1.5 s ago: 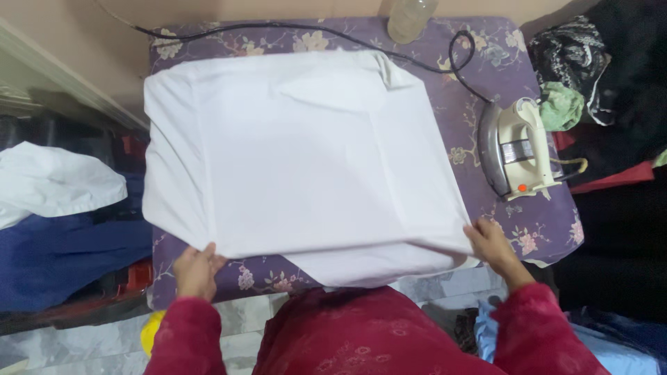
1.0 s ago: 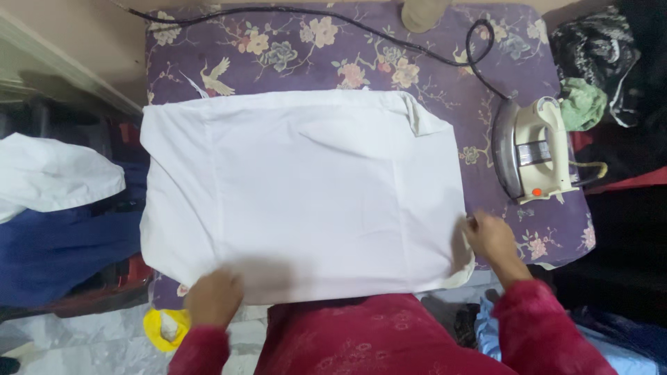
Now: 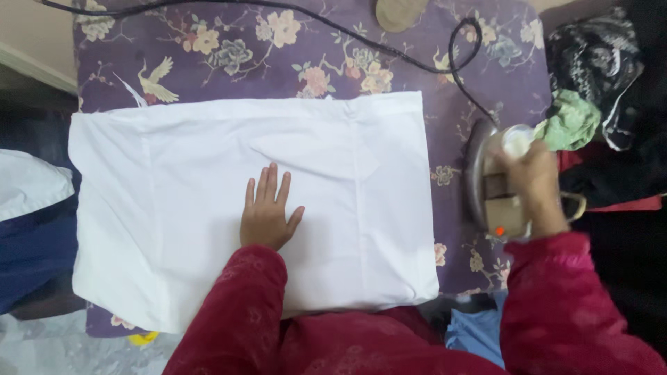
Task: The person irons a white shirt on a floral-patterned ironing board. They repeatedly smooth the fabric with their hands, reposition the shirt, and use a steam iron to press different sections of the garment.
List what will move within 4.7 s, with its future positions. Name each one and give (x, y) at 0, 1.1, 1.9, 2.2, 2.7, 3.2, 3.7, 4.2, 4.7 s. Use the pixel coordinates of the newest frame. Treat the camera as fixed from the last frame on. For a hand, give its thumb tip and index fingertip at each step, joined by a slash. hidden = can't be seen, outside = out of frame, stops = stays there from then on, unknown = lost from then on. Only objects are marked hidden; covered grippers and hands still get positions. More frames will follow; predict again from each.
cream corded iron: (504, 182) (376, 185) (434, 141) (432, 148) (330, 291) (190, 176) (198, 248) (172, 239) (166, 195)
left hand: (302, 209)/(286, 174) (261, 260)/(233, 232) (270, 258)/(241, 229) (268, 257)/(239, 226) (223, 270)/(186, 250) (208, 279)/(170, 259) (205, 281)/(159, 264) (208, 279)/(163, 261) (206, 271)/(162, 255)
right hand: (492, 154)/(521, 152) (365, 148)/(391, 137) (433, 101)/(463, 98) (430, 112)/(453, 108) (319, 271)/(334, 247) (172, 149)/(188, 122) (181, 225)/(199, 196) (162, 216)/(173, 186) (146, 177)/(149, 138)

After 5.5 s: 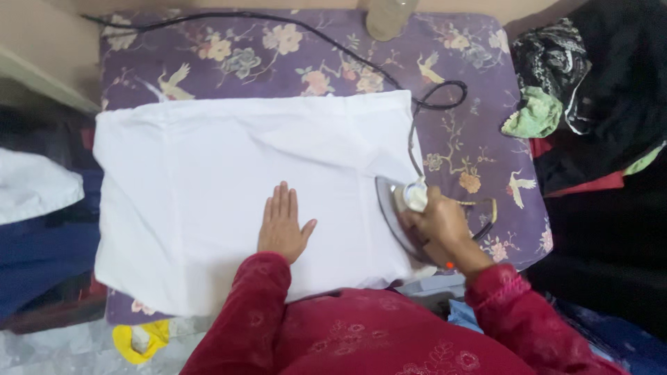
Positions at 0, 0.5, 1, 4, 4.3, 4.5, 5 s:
white garment: (261, 198) (261, 198) (261, 198) (327, 81) outside (267, 87) (320, 139)
cream corded iron: (419, 222) (435, 129) (452, 94) hidden (509, 156) stops
left hand: (313, 222)/(290, 190) (308, 226)/(286, 194) (209, 247)/(176, 247) outside outside outside (287, 265)/(267, 261)
right hand: (403, 212)/(427, 200) (420, 119)/(442, 102) (446, 71)/(467, 61) outside outside outside (429, 130)/(446, 128)

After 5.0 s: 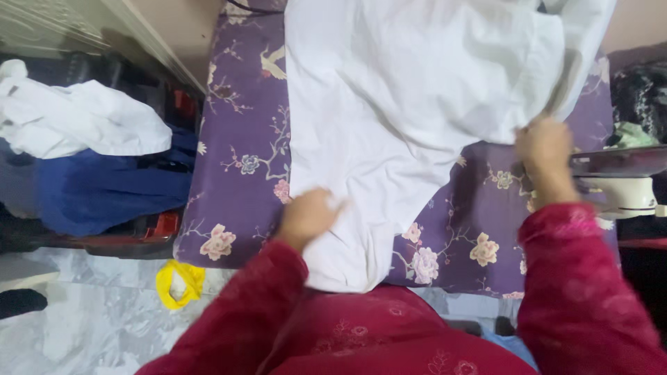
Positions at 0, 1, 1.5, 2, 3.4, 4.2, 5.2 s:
white garment: (406, 104) (381, 105) (375, 73) (384, 80) (377, 105) (368, 91) (379, 96)
left hand: (346, 202)/(327, 197) (287, 72)/(275, 58) (291, 30)/(290, 30) (258, 167)/(255, 183) (304, 239)/(304, 225) (267, 112)/(265, 112) (341, 130)/(328, 99)
right hand: (513, 129)/(531, 131) (436, 143)/(438, 148) (475, 32)/(482, 23) (390, 163)/(388, 166) (359, 253)/(354, 236) (366, 174)/(398, 137) (368, 178)/(402, 143)

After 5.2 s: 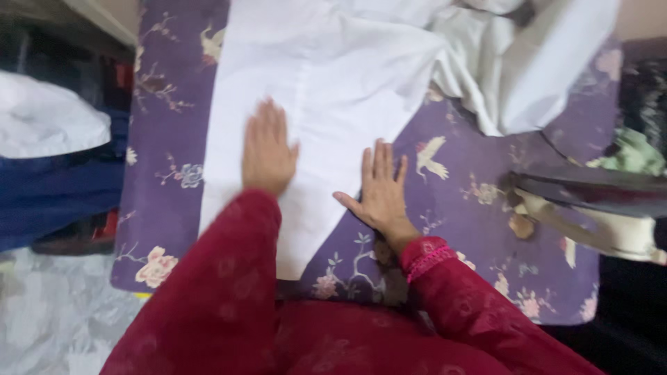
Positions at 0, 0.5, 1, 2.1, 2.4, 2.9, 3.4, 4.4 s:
cream corded iron: (589, 208) (589, 208) (619, 178) (416, 152) (352, 227) (302, 109) (288, 198) (262, 91)
left hand: (298, 139)/(277, 103) (348, 243)/(350, 204) (341, 256)/(335, 219) (253, 229)/(245, 226) (257, 234)/(250, 240) (249, 237)/(246, 238) (255, 237)/(255, 238) (251, 238)/(252, 240)
right hand: (335, 192)/(372, 146) (480, 238)/(534, 235) (587, 177)/(623, 170) (402, 129)/(422, 110) (344, 226)/(355, 204) (296, 87)/(322, 67) (303, 191)/(311, 170) (256, 70)/(272, 52)

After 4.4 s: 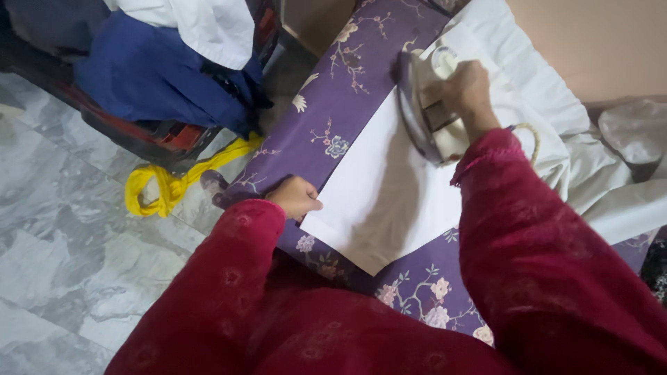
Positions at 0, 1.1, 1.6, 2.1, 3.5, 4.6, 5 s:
cream corded iron: (436, 107) (422, 172) (467, 167) (376, 234) (354, 238) (383, 274) (319, 220)
left hand: (320, 206)/(315, 208) (308, 216)/(296, 212) (304, 215)/(294, 216) (308, 220)/(301, 211) (275, 195)/(271, 194) (285, 209)/(272, 183) (239, 195)/(257, 174)
right hand: (426, 87)/(445, 83) (414, 153)/(438, 145) (461, 153)/(482, 146) (365, 241)/(381, 229) (342, 249)/(358, 232) (372, 287)/(394, 265) (308, 230)/(322, 201)

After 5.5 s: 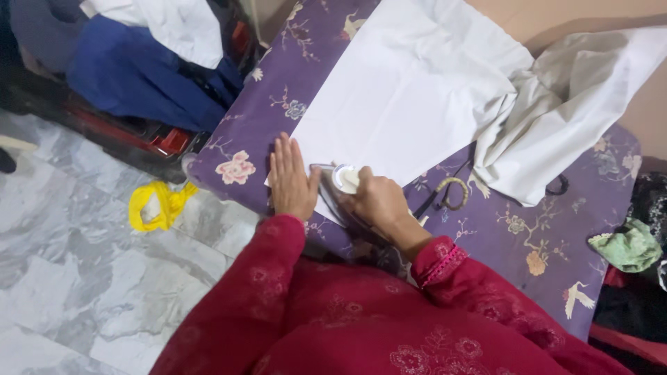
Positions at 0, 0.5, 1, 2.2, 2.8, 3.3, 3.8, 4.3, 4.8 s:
white garment: (427, 99) (427, 99) (427, 99) (427, 99) (427, 99) (415, 99) (392, 134) (389, 177) (424, 145)
cream corded iron: (356, 196) (434, 131) (401, 154) (386, 120) (496, 223) (585, 279) (585, 297) stops
left hand: (316, 164)/(288, 137) (320, 179)/(296, 147) (320, 179)/(297, 147) (323, 179)/(301, 149) (298, 170)/(273, 163) (294, 177)/(287, 162) (210, 268)/(211, 219) (191, 314)/(198, 303) (260, 164)/(261, 155)
right hand: (344, 192)/(362, 181) (426, 117)/(450, 111) (395, 156)/(408, 141) (377, 113)/(399, 103) (478, 206)/(506, 205) (563, 254)/(603, 248) (378, 211)/(390, 209) (355, 288)/(358, 284) (447, 274)/(453, 271)

